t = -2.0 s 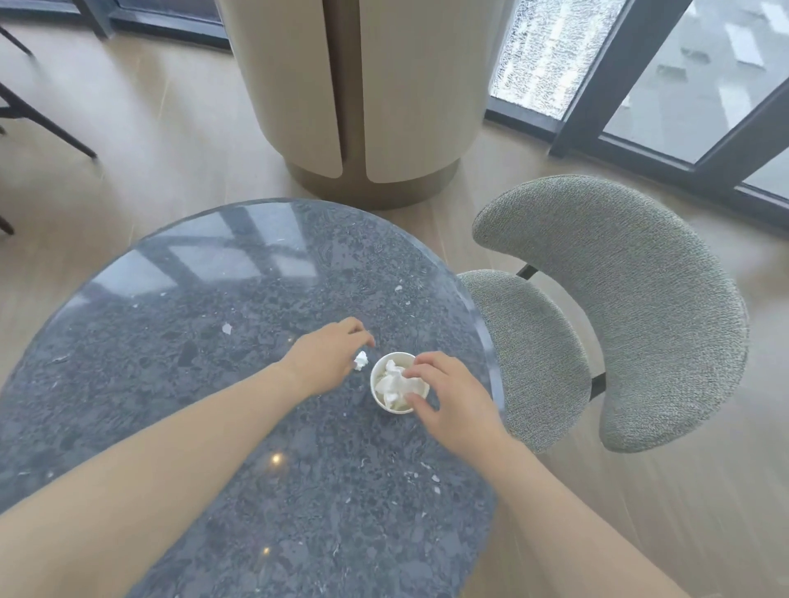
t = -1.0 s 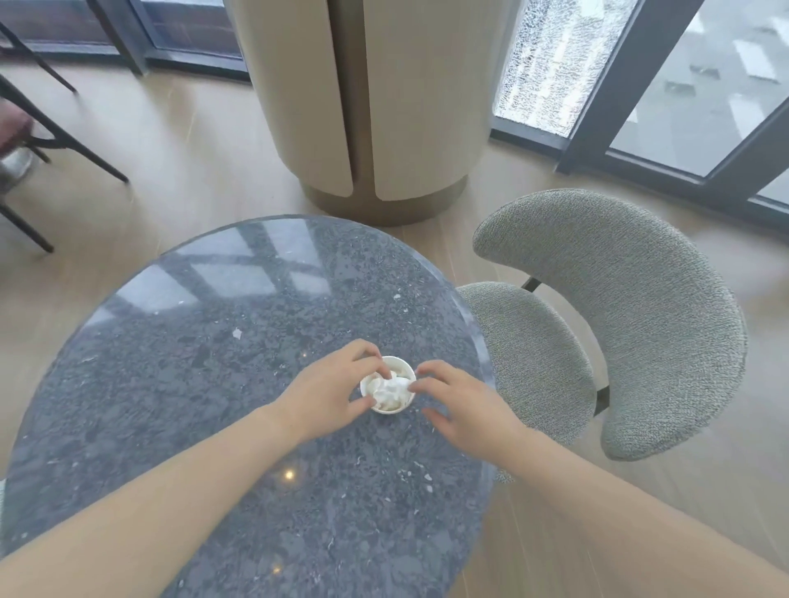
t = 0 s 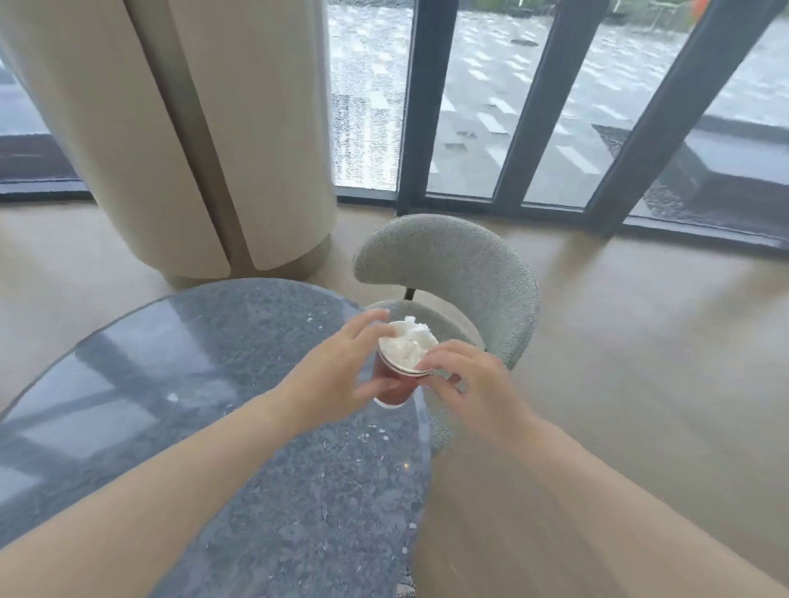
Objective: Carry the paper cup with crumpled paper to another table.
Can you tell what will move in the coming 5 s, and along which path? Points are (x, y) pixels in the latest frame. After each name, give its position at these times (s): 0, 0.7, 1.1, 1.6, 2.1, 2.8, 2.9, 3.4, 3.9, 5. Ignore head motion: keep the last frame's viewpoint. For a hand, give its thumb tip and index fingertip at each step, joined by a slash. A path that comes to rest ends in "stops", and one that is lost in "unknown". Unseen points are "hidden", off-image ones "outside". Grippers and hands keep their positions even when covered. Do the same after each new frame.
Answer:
red paper cup filled with crumpled paper: (403, 363) outside outside outside hidden hidden hidden hidden hidden hidden
left hand: (399, 381)/(398, 334) outside outside outside unknown
right hand: (423, 377)/(417, 369) outside outside unknown

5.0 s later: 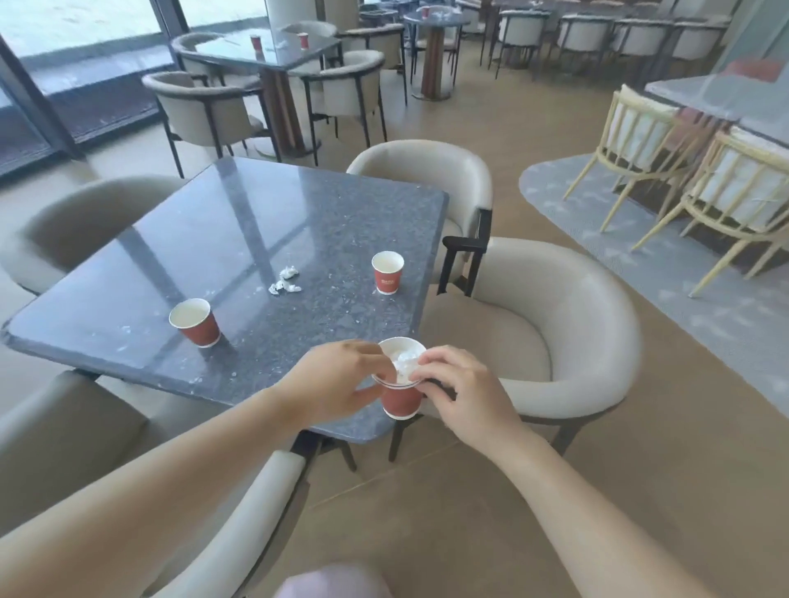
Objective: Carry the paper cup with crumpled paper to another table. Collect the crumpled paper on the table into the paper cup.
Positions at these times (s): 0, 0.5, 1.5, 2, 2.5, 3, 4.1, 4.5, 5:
red paper cup filled with crumpled paper: (401, 376) (351, 299) (303, 298) (289, 294) stops
left hand: (386, 383)/(394, 379) (345, 306)/(347, 304) (293, 311)/(300, 295) (276, 305)/(284, 286) (270, 272)/(270, 270) (275, 290)/(281, 282) (271, 299)/(272, 283) (277, 303)/(278, 287) (274, 275)/(270, 268)
right hand: (420, 383)/(411, 379) (369, 307)/(365, 304) (320, 297)/(321, 296) (304, 293)/(298, 296) (296, 266)/(292, 266) (293, 291)/(291, 289) (300, 291)/(287, 287) (309, 299)/(296, 297) (305, 261)/(297, 262)

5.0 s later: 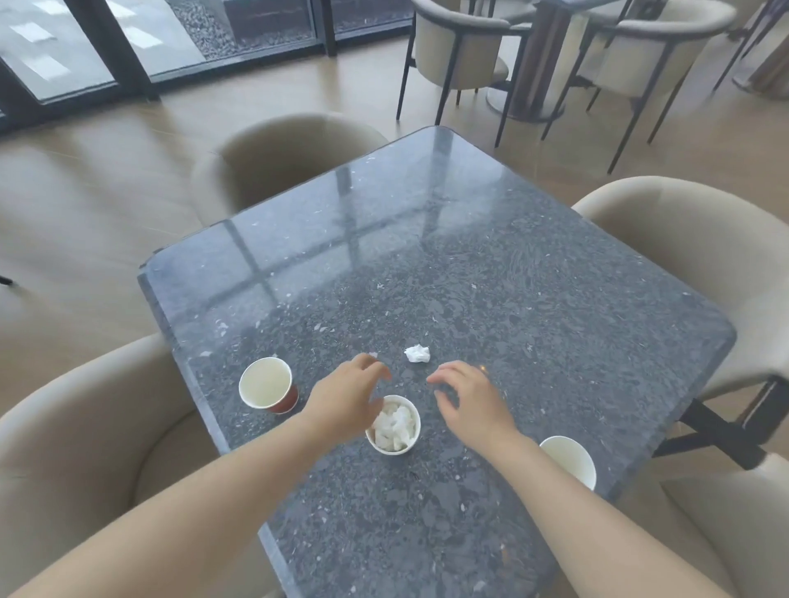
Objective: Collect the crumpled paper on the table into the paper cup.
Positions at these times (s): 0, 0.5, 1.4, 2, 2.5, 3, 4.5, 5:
red paper cup filled with crumpled paper: (393, 425) (389, 409) (391, 373) (391, 372) (361, 388) (406, 389) (393, 423) (521, 417)
red paper cup: (269, 385) (269, 385) (269, 385) (269, 385) (270, 383) (337, 395) hidden hidden
crumpled white paper ball: (417, 354) (417, 358) (394, 359) hidden hidden hidden hidden hidden
left hand: (385, 393)/(389, 371) (384, 380)/(399, 379) (385, 356)/(386, 353) (339, 391)/(351, 369) (276, 407)/(278, 382) (317, 415)/(340, 409) (367, 439)/(378, 422) (498, 433)/(497, 409)
right hand: (439, 390)/(428, 382) (421, 363)/(414, 355) (407, 370)/(410, 364) (405, 396)/(397, 386) (372, 400)/(371, 398) (414, 407)/(414, 404) (400, 445)/(393, 440) (534, 451)/(540, 442)

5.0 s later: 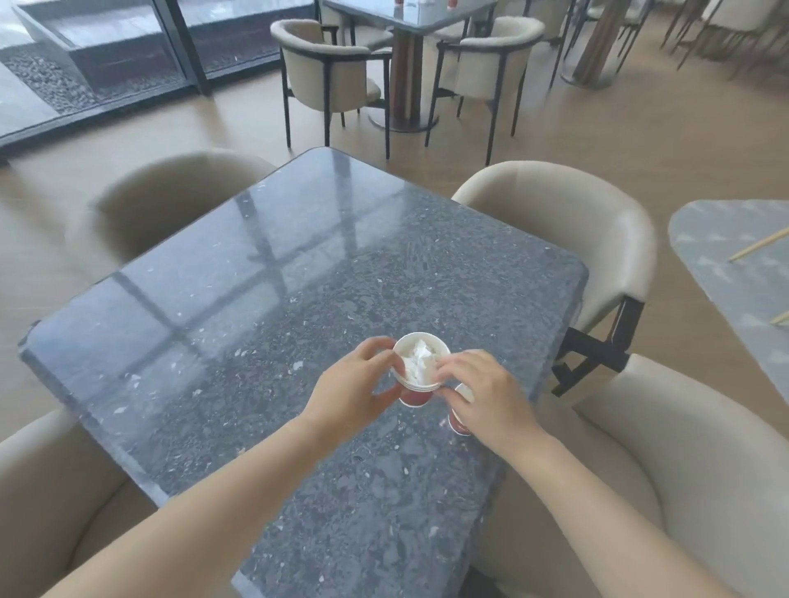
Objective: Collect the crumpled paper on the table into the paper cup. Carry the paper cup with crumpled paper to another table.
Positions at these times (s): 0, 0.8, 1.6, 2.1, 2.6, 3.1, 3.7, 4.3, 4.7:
red paper cup filled with crumpled paper: (419, 367) (480, 410) (472, 473) outside outside outside hidden hidden outside
left hand: (405, 386)/(400, 367) (462, 428)/(464, 381) (485, 515)/(465, 418) outside/(570, 591) outside outside unknown
right hand: (436, 392)/(437, 382) (497, 447)/(490, 430) (490, 500)/(486, 488) outside outside outside unknown

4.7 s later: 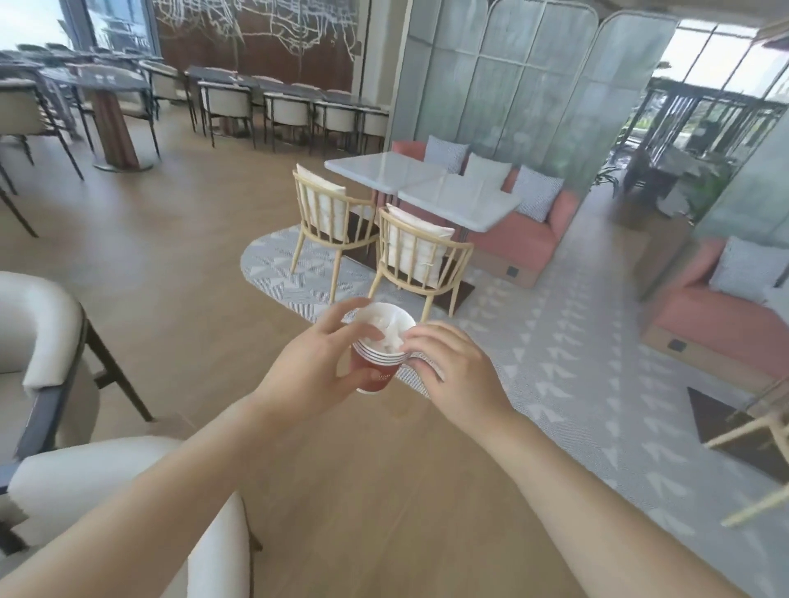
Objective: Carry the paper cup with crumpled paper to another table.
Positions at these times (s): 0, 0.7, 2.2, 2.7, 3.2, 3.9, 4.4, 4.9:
red paper cup filled with crumpled paper: (381, 346) (298, 198) (78, 110) outside outside outside outside outside
left hand: (378, 376)/(378, 340) (306, 197)/(293, 169) (78, 106)/(77, 101) outside outside outside outside outside
right hand: (413, 358)/(406, 349) (319, 195)/(314, 186) (90, 102)/(86, 96) (11, 92)/(6, 87) outside outside outside outside

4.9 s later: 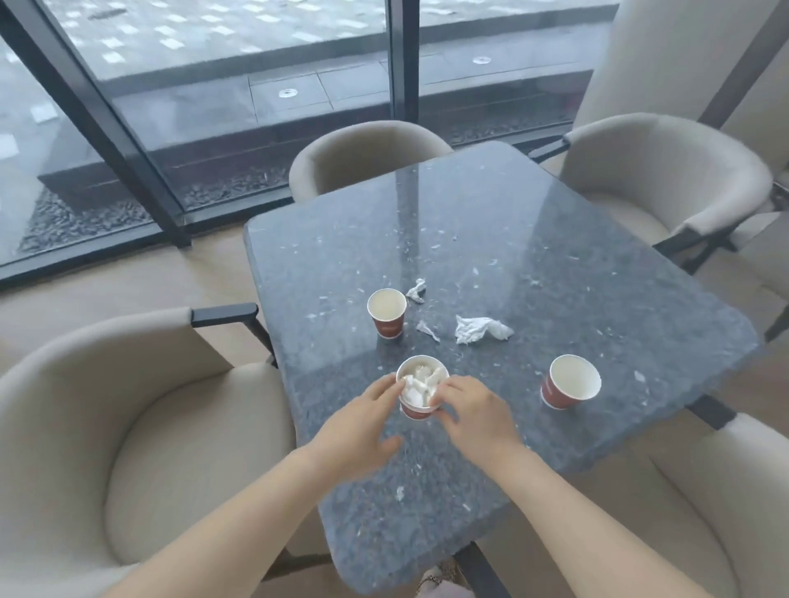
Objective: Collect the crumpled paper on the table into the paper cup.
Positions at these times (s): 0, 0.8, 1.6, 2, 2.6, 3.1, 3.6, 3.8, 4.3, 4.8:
red paper cup filled with crumpled paper: (420, 387) (444, 354) stops
red paper cup: (570, 381) (570, 381) (489, 279) (384, 279) (388, 303) stops
small crumpled white paper: (417, 291) (417, 291) (417, 291) (417, 291) (417, 291) (417, 290) (439, 317) (439, 309) (437, 286) (385, 306)
large crumpled white tissue: (482, 329) (482, 329) (482, 329) (482, 329) (482, 329) (482, 329) (475, 326) (475, 322) (472, 306) (424, 295)
left hand: (402, 433)/(406, 372) (422, 362)/(438, 329) (395, 316)/(406, 299) (363, 297)/(368, 266) (408, 262)/(418, 253) (416, 291)/(426, 290) (432, 322)/(451, 315) (425, 333)/(450, 324) (429, 280)/(446, 286) (373, 307)/(393, 287)
right hand: (439, 420)/(436, 411) (462, 363)/(459, 352) (487, 308)/(467, 292) (394, 292)/(383, 291) (422, 283)/(425, 269) (439, 308)/(446, 295) (481, 331)/(484, 319) (480, 328)/(486, 317) (485, 310)/(474, 303) (440, 298)/(422, 290)

